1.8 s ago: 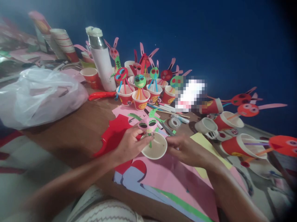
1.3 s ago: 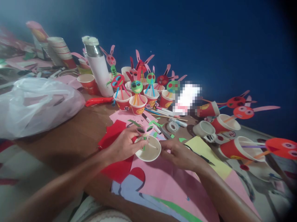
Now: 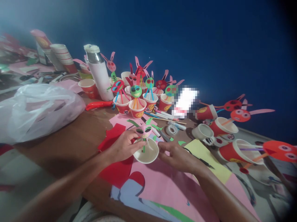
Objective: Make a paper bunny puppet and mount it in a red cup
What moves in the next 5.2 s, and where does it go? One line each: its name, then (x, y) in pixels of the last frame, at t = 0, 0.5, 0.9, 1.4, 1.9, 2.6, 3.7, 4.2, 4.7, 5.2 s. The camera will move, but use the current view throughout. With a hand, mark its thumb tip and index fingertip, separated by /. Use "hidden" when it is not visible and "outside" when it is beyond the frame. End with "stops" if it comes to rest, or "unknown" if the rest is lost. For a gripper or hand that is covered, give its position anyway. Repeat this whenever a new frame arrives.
red paper cup: (146, 152) (146, 152) (144, 157) (146, 162) (153, 163) stops
pink paper bunny with green ears on a green straw: (144, 131) (156, 127) (154, 128) (159, 135) (159, 137) (158, 137) (157, 146) (157, 148) stops
left hand: (146, 142)/(146, 143) (145, 142)/(149, 137) (146, 142)/(149, 138) (147, 148)/(152, 145) (135, 150)/(140, 147) (138, 162)/(141, 158) (135, 164)/(148, 152) (149, 182)/(154, 150) (152, 179)/(154, 151) (150, 176)/(149, 148)
right hand: (161, 154)/(161, 160) (161, 156)/(159, 161) (160, 152)/(156, 148) (153, 153)/(155, 146) (156, 149)/(156, 151) (154, 151)/(155, 150) (155, 154)/(150, 150) (153, 155)/(149, 147) stops

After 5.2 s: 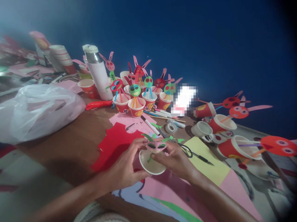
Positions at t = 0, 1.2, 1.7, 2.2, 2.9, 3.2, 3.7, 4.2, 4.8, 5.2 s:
red paper cup: (153, 161) (154, 164) (154, 164) (155, 162) (146, 143) (147, 145) (149, 147) (152, 148) (149, 147) (148, 147)
pink paper bunny with green ears on a green straw: (156, 147) (156, 150) (156, 150) (155, 148) (143, 131) (147, 132) (150, 132) (158, 134) (157, 137) (154, 138)
left hand: (150, 172)/(148, 145) (151, 171)/(158, 166) (150, 171)/(159, 162) (149, 169)/(157, 160) (142, 150)/(148, 143) (143, 152)/(148, 147) (144, 153)/(147, 154) (145, 155)/(148, 150) (141, 154)/(146, 130) (140, 153)/(144, 131)
right hand: (153, 154)/(148, 147) (153, 156)/(152, 154) (157, 158)/(153, 149) (171, 164)/(170, 171) (160, 152)/(161, 154) (161, 150)/(159, 149) (157, 142)/(156, 137) (155, 139)/(152, 138) (153, 139)/(152, 141) (152, 141)/(151, 143)

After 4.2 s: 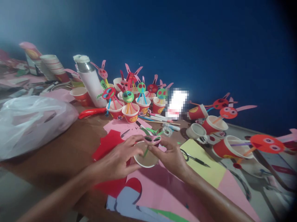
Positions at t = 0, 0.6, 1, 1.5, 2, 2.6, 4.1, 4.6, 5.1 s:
red paper cup: (146, 155) (143, 154) (143, 154) (142, 154) (142, 142) (141, 136) (142, 140) (145, 142) (151, 149)
pink paper bunny with green ears on a green straw: (152, 141) (151, 143) (148, 145) (142, 133) (140, 115) (140, 112) (149, 115) (152, 118) (157, 126)
left hand: (140, 164)/(143, 158) (136, 162)/(139, 137) (135, 161)/(138, 138) (137, 162)/(136, 133) (139, 147)/(134, 118) (137, 142)/(132, 115) (138, 148)/(139, 123) (140, 150)/(136, 121) (144, 158)/(143, 127)
right hand: (149, 146)/(146, 145) (148, 146)/(146, 148) (146, 148)/(146, 151) (146, 148)/(146, 141) (158, 144)/(153, 129) (155, 139)/(154, 141) (156, 142)/(154, 141) (156, 142)/(152, 130) (158, 135)/(154, 141)

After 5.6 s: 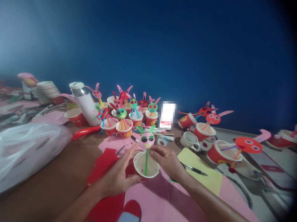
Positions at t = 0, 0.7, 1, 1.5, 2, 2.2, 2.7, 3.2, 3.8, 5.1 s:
red paper cup: (147, 165) (148, 169) (149, 170) (149, 171) (146, 168) (145, 166) (138, 157) (138, 157) (136, 156) (147, 155)
pink paper bunny with green ears on a green straw: (148, 141) (149, 143) (150, 146) (150, 152) (142, 148) (138, 144) (129, 136) (128, 137) (133, 132) (148, 128)
left hand: (142, 177)/(137, 142) (140, 179)/(133, 141) (144, 182)/(135, 142) (143, 182)/(135, 144) (140, 179)/(135, 147) (141, 176)/(136, 144) (134, 163)/(127, 140) (133, 163)/(126, 138) (131, 162)/(124, 135) (124, 154)/(126, 138)
right hand: (150, 152)/(148, 155) (150, 154)/(149, 152) (151, 154)/(150, 154) (150, 158)/(147, 155) (150, 160)/(147, 156) (153, 153)/(150, 151) (154, 162)/(153, 164) (151, 161)/(153, 164) (153, 161)/(152, 162) (148, 166)/(149, 143)

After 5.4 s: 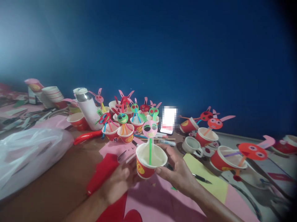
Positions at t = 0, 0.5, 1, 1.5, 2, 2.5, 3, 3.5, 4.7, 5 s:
red paper cup: (151, 160) (149, 163) (155, 171) (156, 172) (156, 178) (157, 184) (157, 184) (157, 182) (146, 163) (143, 160)
pink paper bunny with green ears on a green straw: (150, 129) (148, 131) (158, 138) (158, 146) (157, 151) (160, 160) (159, 162) (158, 160) (141, 138) (139, 135)
left hand: (131, 166)/(142, 150) (140, 174)/(146, 155) (144, 182)/(150, 162) (147, 182)/(153, 171) (145, 186)/(149, 169) (143, 190)/(148, 173) (142, 191)/(151, 176) (141, 188)/(148, 172) (139, 173)/(141, 155) (137, 170)/(140, 152)
right hand: (155, 168)/(154, 147) (155, 170)/(153, 150) (160, 154)/(155, 153) (156, 158)/(158, 163) (156, 164)/(158, 167) (158, 171)/(161, 172) (156, 171)/(160, 173) (157, 170)/(157, 171) (165, 154)/(161, 153) (160, 164)/(162, 167)

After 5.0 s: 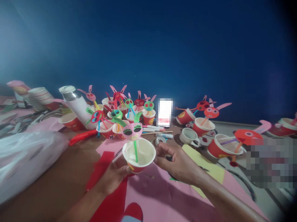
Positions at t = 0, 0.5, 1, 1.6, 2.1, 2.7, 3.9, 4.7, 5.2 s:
red paper cup: (139, 155) (139, 155) (140, 156) (148, 165) (149, 165) (149, 167) (148, 165) stops
pink paper bunny with green ears on a green straw: (133, 131) (133, 129) (134, 131) (147, 140) (148, 143) (153, 146) (156, 143) (154, 141) (152, 141)
left hand: (132, 167)/(136, 148) (133, 166)/(135, 152) (132, 167)/(135, 151) (139, 176)/(145, 157) (141, 175)/(145, 156) (142, 178)/(148, 162) (140, 176)/(146, 162) stops
right hand: (156, 158)/(157, 162) (154, 158)/(157, 162) (159, 159)/(159, 162) (155, 160)/(150, 157) (151, 159)/(151, 160) (155, 162)/(157, 167) (154, 159)/(164, 170) (155, 156)/(166, 169) (155, 156)/(161, 166)

